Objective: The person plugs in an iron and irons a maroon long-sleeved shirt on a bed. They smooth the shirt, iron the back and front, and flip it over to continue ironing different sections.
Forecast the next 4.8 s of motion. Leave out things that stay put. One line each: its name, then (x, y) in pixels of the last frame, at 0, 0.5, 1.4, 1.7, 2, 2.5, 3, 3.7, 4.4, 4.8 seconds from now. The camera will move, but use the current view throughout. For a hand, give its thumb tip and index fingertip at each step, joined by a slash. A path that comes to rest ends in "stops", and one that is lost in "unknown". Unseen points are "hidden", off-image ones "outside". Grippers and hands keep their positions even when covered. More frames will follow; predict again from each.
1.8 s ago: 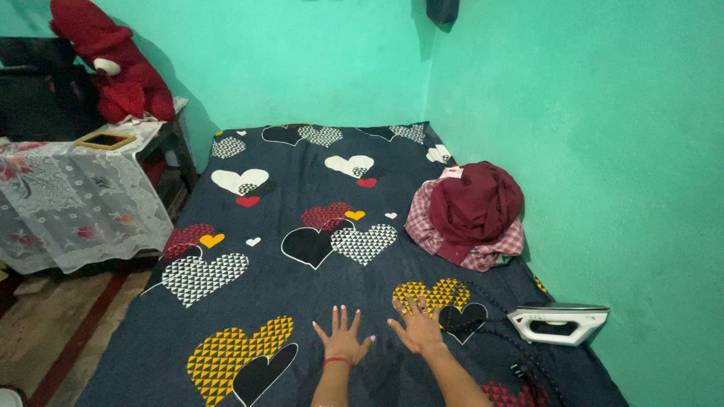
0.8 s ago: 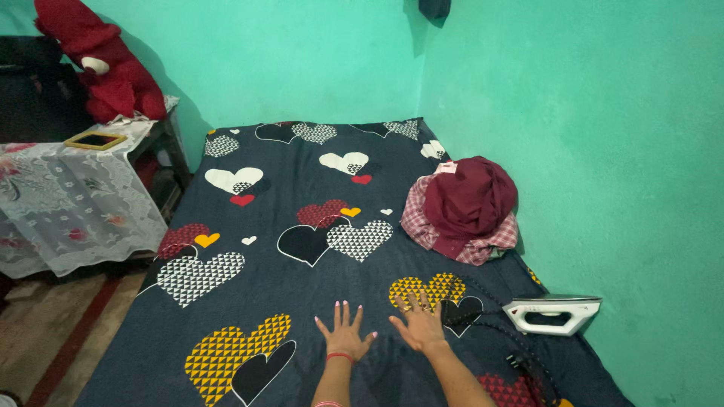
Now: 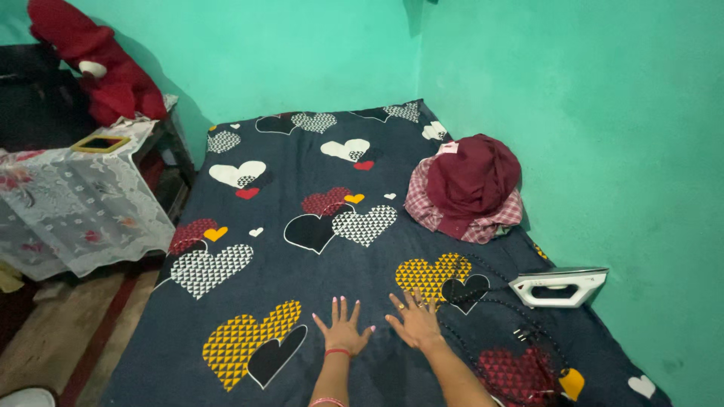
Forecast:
black power plug with cord: (525, 336) (525, 336) (525, 336) (525, 336) (525, 336) (525, 336) (516, 338) (524, 320) (579, 203) (662, 131)
left hand: (373, 329)/(356, 302) (437, 326)/(413, 301) (532, 317)/(509, 286) (529, 323)/(508, 295) (523, 325)/(505, 301) (523, 326)/(501, 301) (518, 322)/(499, 298) (521, 311)/(502, 275) (588, 236)/(580, 203) (668, 179)/(659, 139)
right hand: (386, 318)/(392, 294) (458, 317)/(455, 292) (570, 302)/(575, 279) (556, 318)/(562, 299) (540, 327)/(543, 308) (528, 320)/(532, 301) (524, 317)/(528, 296) (527, 304)/(536, 287) (596, 197)/(615, 171) (697, 132)/(722, 110)

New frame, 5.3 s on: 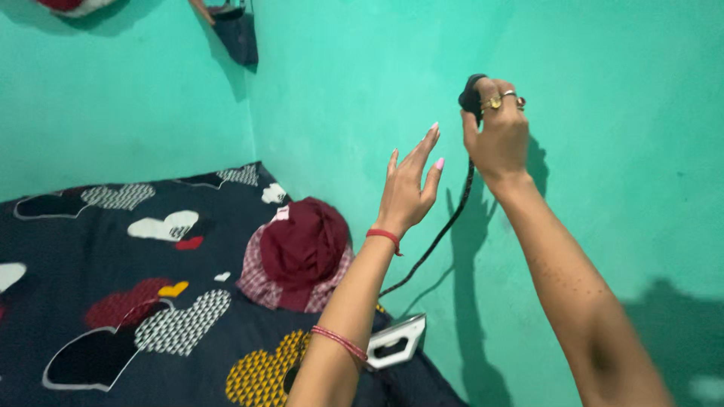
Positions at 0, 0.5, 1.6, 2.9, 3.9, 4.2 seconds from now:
black power plug with cord: (473, 96) outside outside outside outside outside
left hand: (440, 164)/(434, 125) (472, 33)/outside outside outside outside outside
right hand: (466, 112)/(478, 85) outside outside outside outside outside

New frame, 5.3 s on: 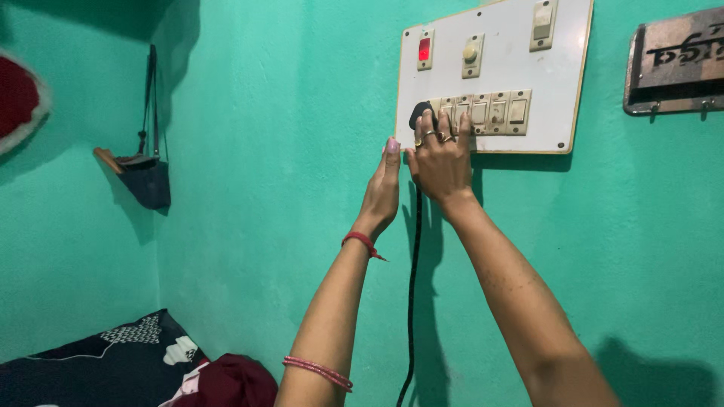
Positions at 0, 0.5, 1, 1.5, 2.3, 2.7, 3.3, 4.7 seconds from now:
right hand: (408, 150)/(422, 118) (406, 150)/(398, 115) (396, 147)/(410, 110) (398, 151)/(423, 114) (270, 332)/(283, 293) outside outside outside

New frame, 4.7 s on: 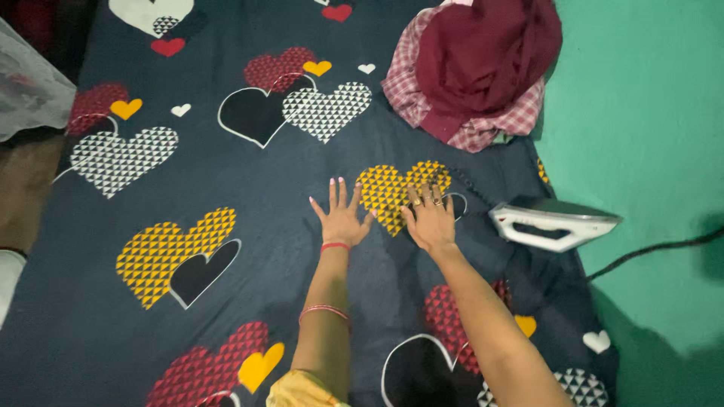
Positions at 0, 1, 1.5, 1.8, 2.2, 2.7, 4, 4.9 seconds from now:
maroon long-sleeved shirt: (484, 59) (483, 48) (462, 37) (414, 91) (341, 171) (312, 163) (369, 214) (389, 200)
left hand: (374, 213)/(357, 185) (440, 101)/(430, 70) (396, 72)/(379, 90) (372, 104)/(378, 108) (309, 145)/(321, 149) (186, 80)/(208, 93) (310, 196)/(285, 135) (377, 239)/(337, 133)
right hand: (404, 209)/(412, 185) (491, 78)/(526, 69) (432, 103)/(439, 102) (380, 148)/(386, 136) (397, 140)/(406, 115) (408, 143)/(409, 129) (431, 84)/(402, 77) outside/(410, 9)

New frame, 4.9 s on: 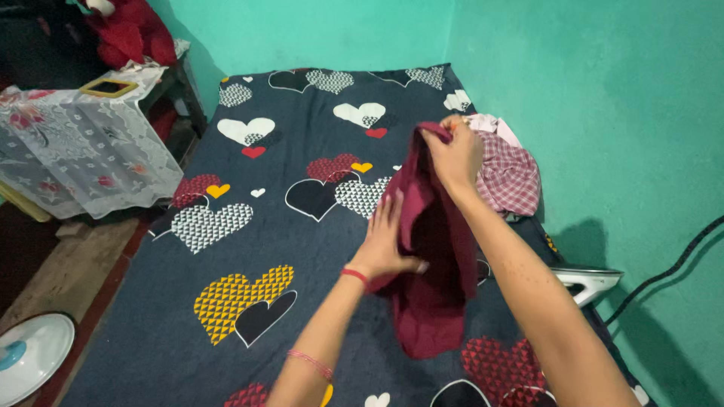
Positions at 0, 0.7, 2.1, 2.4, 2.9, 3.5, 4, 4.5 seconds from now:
maroon long-sleeved shirt: (430, 243) (421, 216) (360, 110) (368, 149) (371, 253) (373, 277) (374, 265) (370, 245)
left hand: (424, 267)/(399, 197) (309, 130)/(301, 131) (211, 72)/(219, 37) (223, 162)/(247, 133) (270, 321)/(292, 303) (287, 374)/(296, 356) (343, 288)/(337, 271) (341, 234)/(329, 221)
right hand: (426, 131)/(442, 135) (482, 151)/(500, 132) (508, 64)/(502, 54) (514, 160)/(495, 144) (484, 291)/(468, 282) (482, 342)/(472, 341) (410, 266)/(409, 257) (399, 227)/(402, 215)

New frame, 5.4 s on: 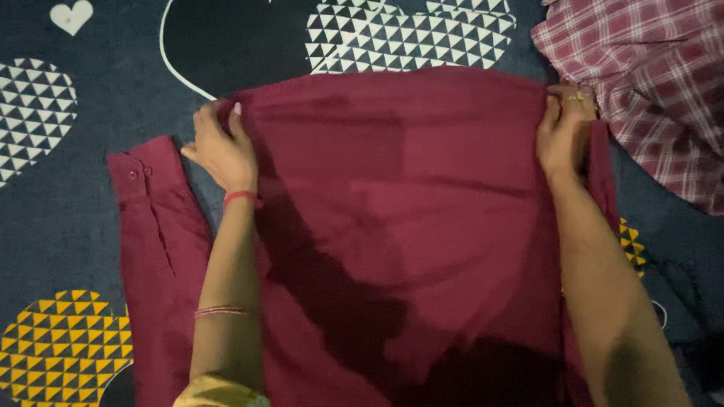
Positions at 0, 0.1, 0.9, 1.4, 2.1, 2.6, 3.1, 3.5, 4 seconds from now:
maroon long-sleeved shirt: (402, 249) (404, 257) (383, 277) (408, 333) (426, 390) outside (419, 383) (400, 383) (400, 383)
left hand: (234, 109)/(221, 103) (254, 129)/(225, 107) (315, 292)/(283, 262) outside/(336, 387) outside outside outside outside/(489, 406) outside/(629, 398)
right hand: (554, 99)/(554, 93) (537, 114)/(554, 87) (432, 262)/(448, 229) (474, 365)/(485, 330) outside outside outside/(525, 402) (642, 406)/(650, 399) (682, 381)/(711, 376)

